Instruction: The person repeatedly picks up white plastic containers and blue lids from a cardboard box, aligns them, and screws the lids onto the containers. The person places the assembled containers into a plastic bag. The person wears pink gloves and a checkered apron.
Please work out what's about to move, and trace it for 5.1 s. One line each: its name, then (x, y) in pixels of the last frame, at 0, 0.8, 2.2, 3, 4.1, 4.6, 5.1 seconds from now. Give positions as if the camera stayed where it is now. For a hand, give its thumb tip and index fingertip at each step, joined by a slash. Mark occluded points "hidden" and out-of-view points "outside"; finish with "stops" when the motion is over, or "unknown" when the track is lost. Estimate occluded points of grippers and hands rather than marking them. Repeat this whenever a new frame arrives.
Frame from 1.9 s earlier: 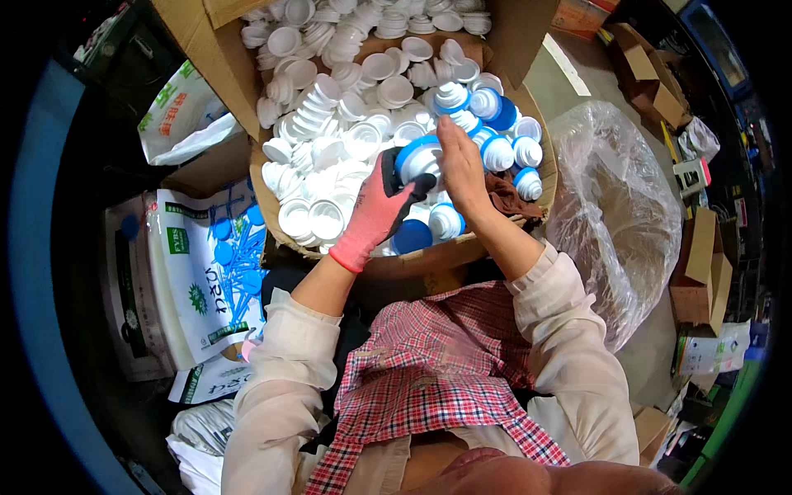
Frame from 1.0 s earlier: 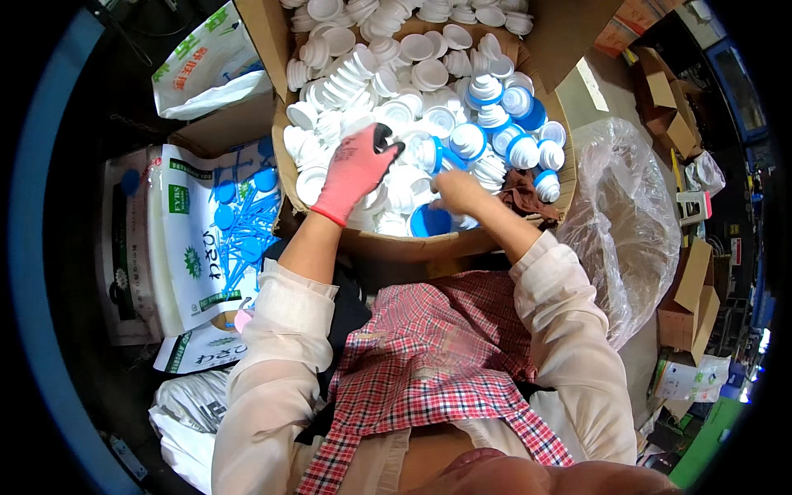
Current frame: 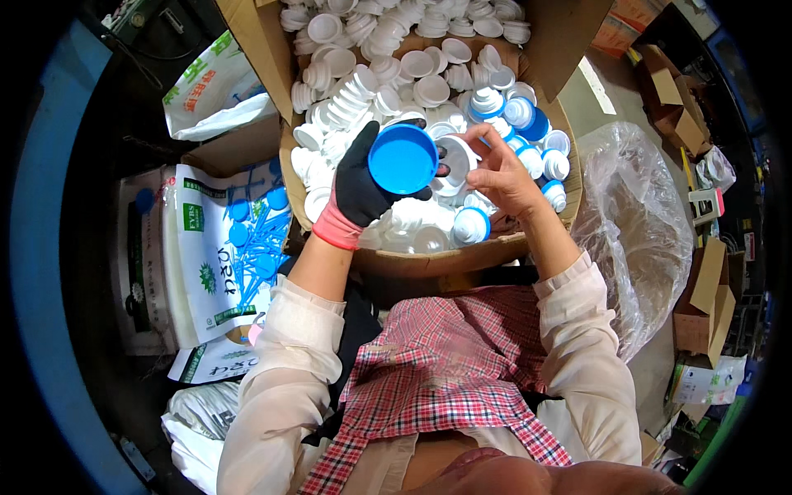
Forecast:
blue lid: (403, 158) (428, 143) (421, 155) (449, 174) (432, 141) (432, 159) (425, 148)
white plastic container: (452, 165) (453, 200) (437, 172) (456, 180) (434, 157) (418, 170) (413, 159)
white container with blue lid: (470, 225) (470, 225) (470, 225) (470, 225) (470, 225) (470, 225) (446, 196)
left hand: (365, 123)/(419, 125) (420, 149)/(416, 110) (438, 169)/(442, 140) (445, 189)/(432, 159) (447, 176)/(426, 150) (437, 188)/(415, 165) (429, 169)/(413, 149)
right hand: (466, 180)/(465, 146) (461, 235)/(442, 176) (441, 202)/(441, 153) (470, 123)/(457, 157) (461, 154)/(455, 139) (471, 206)/(478, 176) (428, 208)/(432, 202)

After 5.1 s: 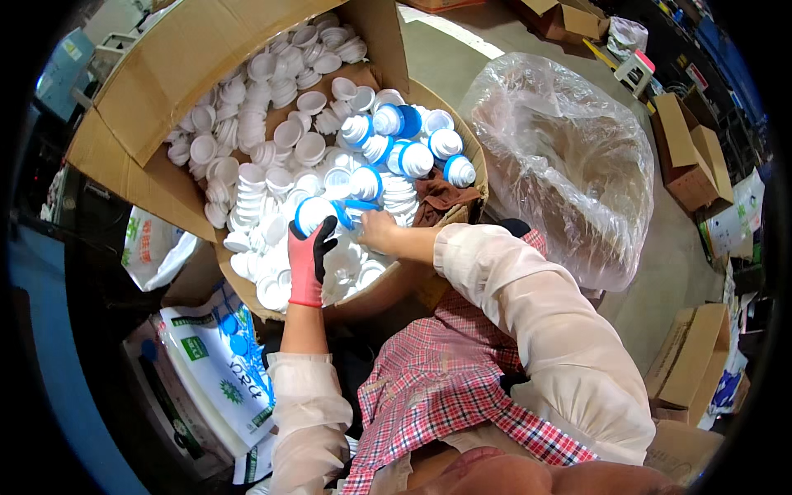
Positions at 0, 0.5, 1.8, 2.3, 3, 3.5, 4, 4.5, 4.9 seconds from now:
blue lid: (309, 208) (340, 210) hidden hidden hidden hidden hidden hidden hidden
white plastic container: (316, 218) (355, 213) hidden hidden hidden hidden hidden hidden hidden
white container with blue lid: (364, 230) (379, 255) hidden hidden hidden hidden hidden hidden hidden
white container with blue lid: (459, 171) (459, 171) (446, 145) (451, 150) (557, 173) hidden hidden hidden hidden
white container with blue lid: (445, 144) (445, 144) (445, 144) (445, 144) (576, 153) hidden hidden hidden hidden
white container with blue lid: (415, 160) (415, 160) (415, 160) (415, 160) (415, 160) (415, 160) (395, 177) (368, 204) (543, 151)
white container with blue lid: (365, 183) (365, 183) (365, 183) (365, 183) (365, 183) (365, 183) (365, 183) (353, 200) (549, 140)
left hand: (330, 219)/(314, 209) (338, 217)/(356, 212) (382, 212)/(386, 211) (382, 219)/(380, 210) (382, 225)/(381, 219) (378, 222)/(373, 213) (334, 207)/(324, 201) (324, 209)/(315, 204) (356, 219)/(342, 200)
right hand: (366, 245)/(369, 237) (393, 256)/(362, 233) (451, 171)/(447, 126) (453, 173)/(441, 144) (563, 171)/(575, 147) (493, 154)/(493, 143) (391, 191)/(373, 156) (354, 211)/(347, 195) (538, 165)/(547, 149)

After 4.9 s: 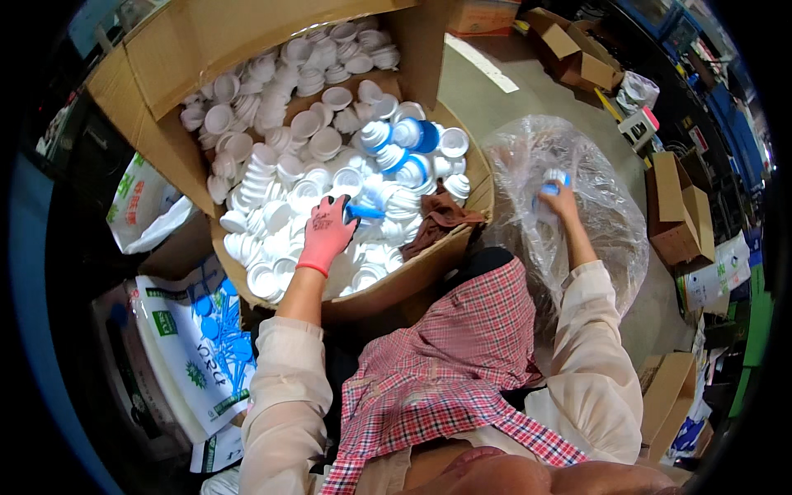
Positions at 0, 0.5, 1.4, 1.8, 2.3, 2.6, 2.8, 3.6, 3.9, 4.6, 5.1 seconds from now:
white container with blue lid: (412, 135) (412, 135) (412, 135) (412, 135) (422, 132) (419, 133) (417, 141) (556, 261) hidden hidden hidden
left hand: (364, 221)/(353, 199) (342, 223)/(331, 193) (302, 207)/(301, 185) (315, 202)/(316, 188) (336, 202)/(334, 190) (326, 198)/(324, 187) (328, 200)/(324, 190) (350, 213)/(346, 202) (349, 210)/(344, 199) (338, 208)/(331, 196) (348, 213)/(341, 202)
right hand: (544, 202)/(554, 188) (479, 188)/(477, 165) (414, 178)/(412, 137) (530, 263)/(534, 247) (419, 148)/(438, 116) (410, 151)/(427, 119) (417, 159)/(422, 128) (540, 258)/(555, 246) (478, 183)/(479, 155) (409, 165)/(397, 146) (397, 171)/(384, 159)

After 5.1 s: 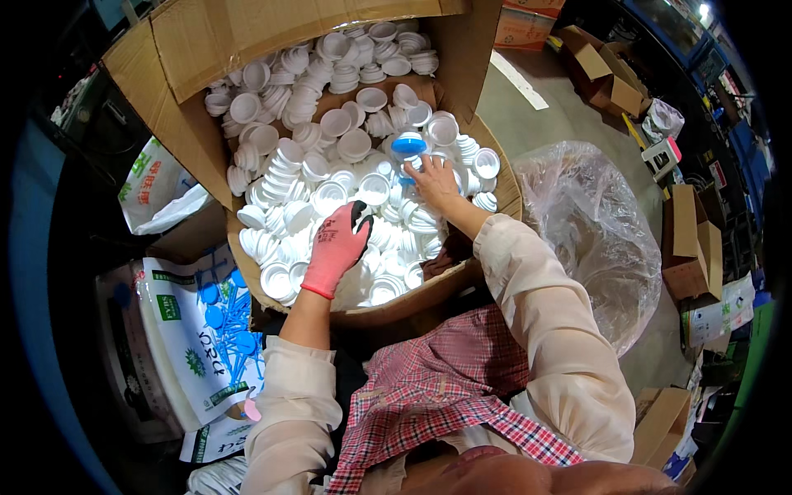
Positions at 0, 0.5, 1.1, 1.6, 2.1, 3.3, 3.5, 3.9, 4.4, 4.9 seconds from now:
white container with blue lid: (444, 186) (444, 186) (444, 186) (401, 174) (580, 252) hidden hidden hidden hidden hidden
blue lid: hidden hidden hidden hidden hidden hidden (228, 257) (233, 253) (367, 225) (375, 228)
left hand: (370, 222)/(362, 209) (368, 216)/(359, 203) (371, 230)/(365, 215) (379, 229)/(370, 217) (375, 234)/(366, 218) (259, 277)/(251, 262) (245, 251)/(228, 241) (249, 249)/(229, 244) (248, 253)/(218, 232) (229, 314)/(213, 305)
right hand: (419, 181)/(407, 167) (432, 170)/(417, 152) (544, 265)/(546, 256) (418, 179)/(393, 161) (555, 246)/(567, 230) (402, 278)/(401, 277) (404, 281)/(405, 281) (404, 280)/(406, 280) (403, 276)/(407, 279) (411, 276)/(417, 280)

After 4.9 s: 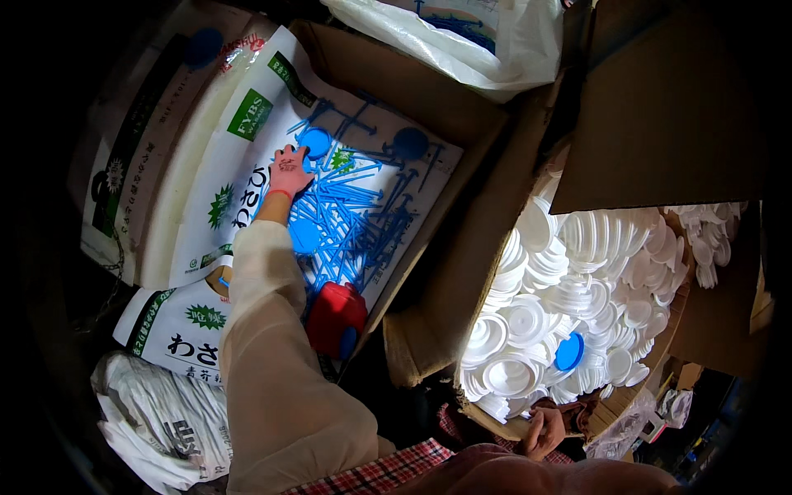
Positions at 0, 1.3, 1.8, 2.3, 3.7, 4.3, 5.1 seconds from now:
blue lid: (303, 238) (303, 238) (363, 285) (412, 246) (606, 330) stops
blue lid: (301, 168) (319, 161) (319, 161) (319, 161) (396, 157) (479, 342) (524, 404)
blue lid: (410, 144) (410, 144) (410, 144) (410, 144) (415, 145) (511, 302) (576, 350)
blue lid: (314, 142) (314, 142) (314, 142) (314, 142) (314, 142) (314, 142) (355, 107)
left hand: (311, 176)/(302, 148) (285, 235)/(271, 212) (359, 285)/(366, 269) (386, 301)/(395, 241) (405, 146)/(411, 122) (458, 344)/(509, 297) (359, 113)/(348, 93)

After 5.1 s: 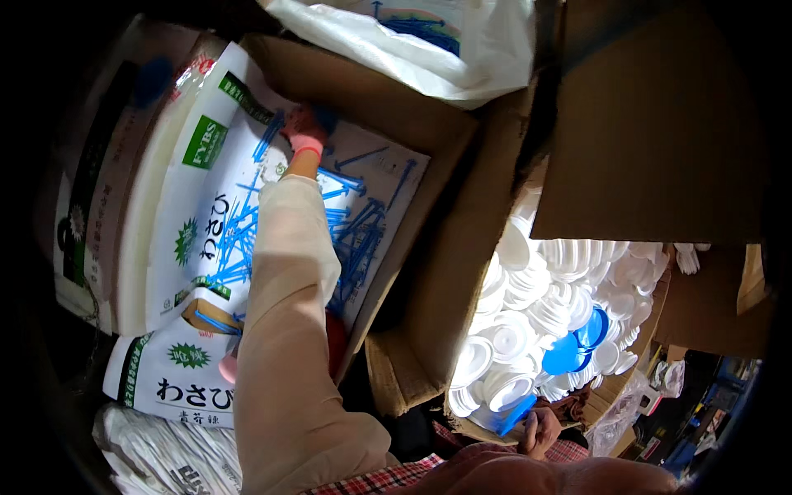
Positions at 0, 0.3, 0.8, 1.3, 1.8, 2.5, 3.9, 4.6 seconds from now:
blue lid: (321, 120) (250, 68) (184, 69) (570, 403) (610, 379) (606, 381) (623, 431) (604, 422)
white plastic container: hidden hidden hidden (625, 417) (610, 372) (636, 436) (624, 471) (607, 464)
left hand: (324, 126)/(313, 105) (235, 82)/(214, 66) (172, 68)/(173, 61) (564, 414)/(585, 394) (642, 358)/(645, 356) (637, 359)/(632, 372) (608, 469)/(646, 427) (598, 461)/(627, 417)
right hand: (531, 418)/(529, 421) (532, 416)/(526, 420) (517, 416)/(520, 417) (557, 429)/(580, 400) (609, 357)/(621, 354) (628, 449)/(648, 402) (587, 460)/(631, 451) (645, 429)/(615, 426)

